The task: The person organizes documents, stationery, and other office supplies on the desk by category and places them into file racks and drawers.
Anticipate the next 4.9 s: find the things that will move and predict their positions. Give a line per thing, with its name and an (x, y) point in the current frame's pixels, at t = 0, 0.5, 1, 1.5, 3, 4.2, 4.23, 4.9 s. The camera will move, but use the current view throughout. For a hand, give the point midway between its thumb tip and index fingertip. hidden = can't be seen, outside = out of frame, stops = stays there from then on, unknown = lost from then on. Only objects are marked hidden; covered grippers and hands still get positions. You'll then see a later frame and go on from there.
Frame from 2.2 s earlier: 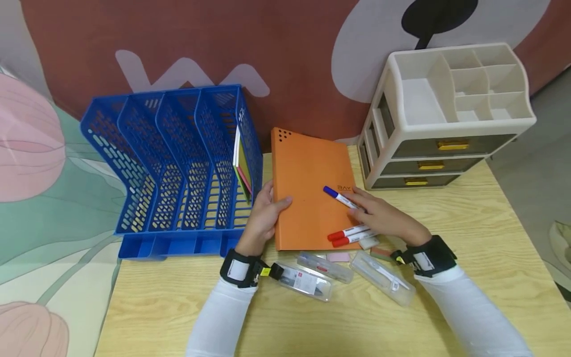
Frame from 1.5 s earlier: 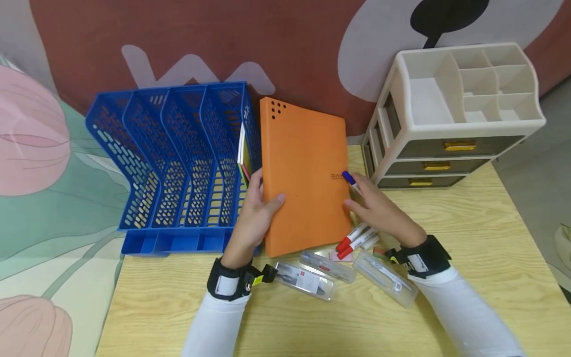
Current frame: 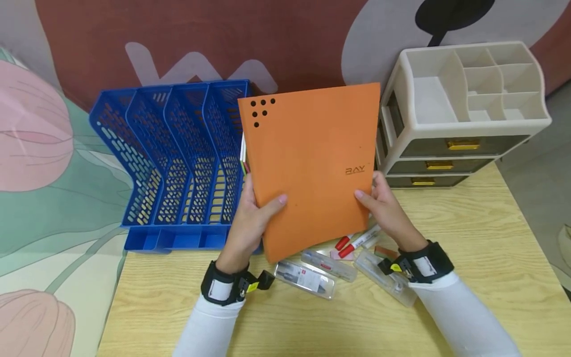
orange folder: (312, 169) (313, 168) (307, 172) (282, 173) (168, 191) (115, 186) (113, 186) (107, 171)
left hand: (281, 182) (283, 189) (279, 200) (252, 198) (164, 224) (105, 222) (105, 222) (108, 210)
right hand: (361, 182) (364, 182) (358, 183) (360, 189) (367, 207) (377, 210) stops

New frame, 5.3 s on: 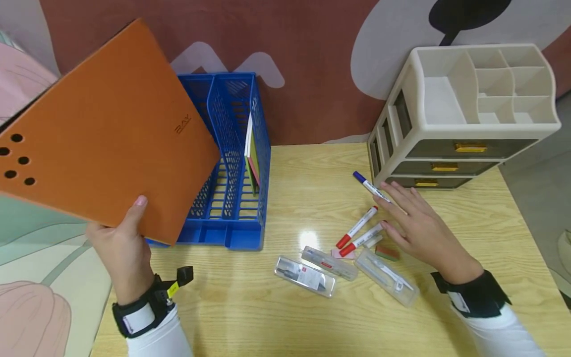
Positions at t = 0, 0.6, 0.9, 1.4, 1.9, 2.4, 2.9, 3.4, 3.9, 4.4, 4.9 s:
orange folder: (116, 144) (134, 128) (140, 121) (151, 118) (174, 130) (187, 138) (193, 141) (194, 139) (191, 142) stops
left hand: (130, 185) (153, 171) (158, 164) (170, 161) (189, 171) (202, 180) (209, 182) (212, 186) (206, 187) (172, 199) (198, 217)
right hand: (380, 211) (385, 216) (385, 213) (383, 213) (385, 214) (389, 215) (391, 216) (400, 217) (408, 214) (408, 215) (402, 227)

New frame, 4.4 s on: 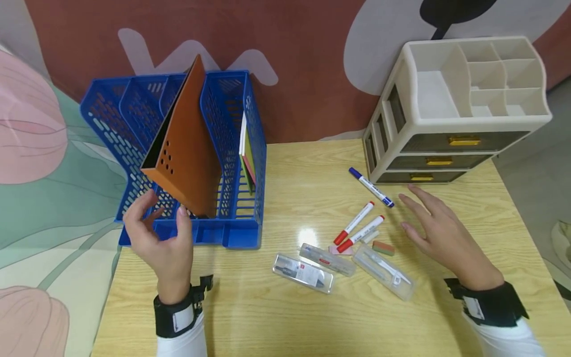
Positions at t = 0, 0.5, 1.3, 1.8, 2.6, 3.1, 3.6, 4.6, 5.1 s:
left hand: (167, 200) (193, 218) (272, 218) (301, 211) (302, 197) (298, 196) (297, 196) (293, 194) (292, 193)
right hand: (404, 210) (399, 222) (420, 202) (449, 170) (487, 151) (487, 147) (487, 151) (485, 160) (481, 149)

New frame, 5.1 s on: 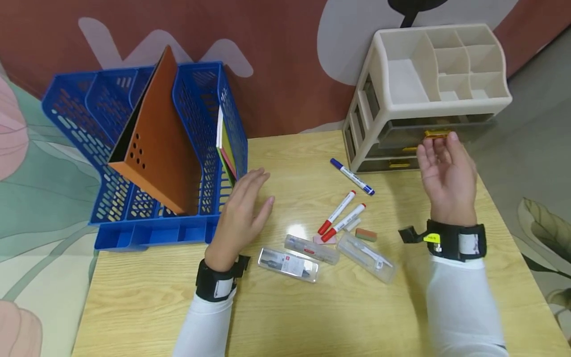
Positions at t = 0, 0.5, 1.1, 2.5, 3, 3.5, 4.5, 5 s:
translucent drawer with gold handle: (437, 132) (438, 131) (438, 133) hidden (449, 155) stops
left hand: (273, 186) (272, 187) (272, 188) (275, 189) (275, 189) (276, 190) (291, 198) (307, 201)

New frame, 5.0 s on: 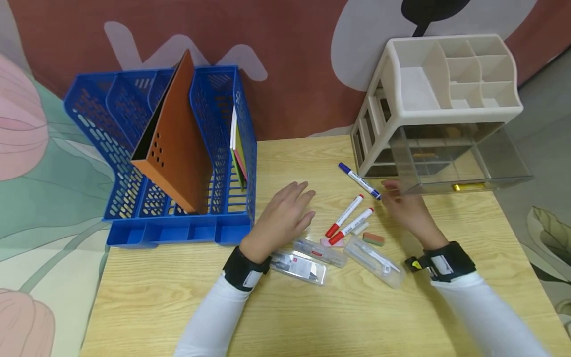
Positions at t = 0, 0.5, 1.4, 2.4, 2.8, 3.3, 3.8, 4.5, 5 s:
blue-capped white marker: (360, 181) (360, 180) (339, 188) (335, 199) (338, 195) (344, 195) (391, 190) (452, 176) (466, 156)
left hand: (316, 203) (320, 201) (324, 195) (323, 201) (327, 201) (331, 202) (314, 193) (300, 201) (295, 209)
right hand: (387, 189) (376, 191) (360, 197) (350, 198) (351, 191) (356, 190) (408, 184) (461, 150) (458, 134)

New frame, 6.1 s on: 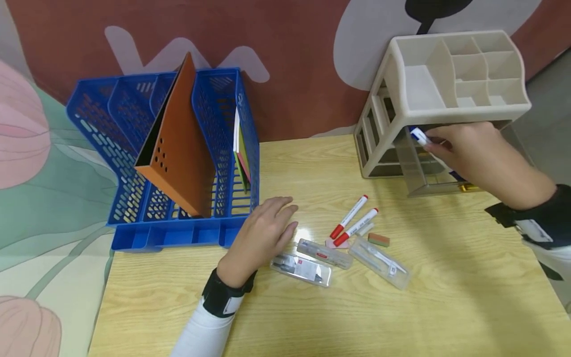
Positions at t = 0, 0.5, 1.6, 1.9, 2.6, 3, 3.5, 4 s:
blue-capped white marker: (434, 153) (433, 155) (406, 163) stops
right hand: (432, 143) (430, 138) (432, 145) (440, 159) (409, 209) (386, 222) (378, 218) (370, 214)

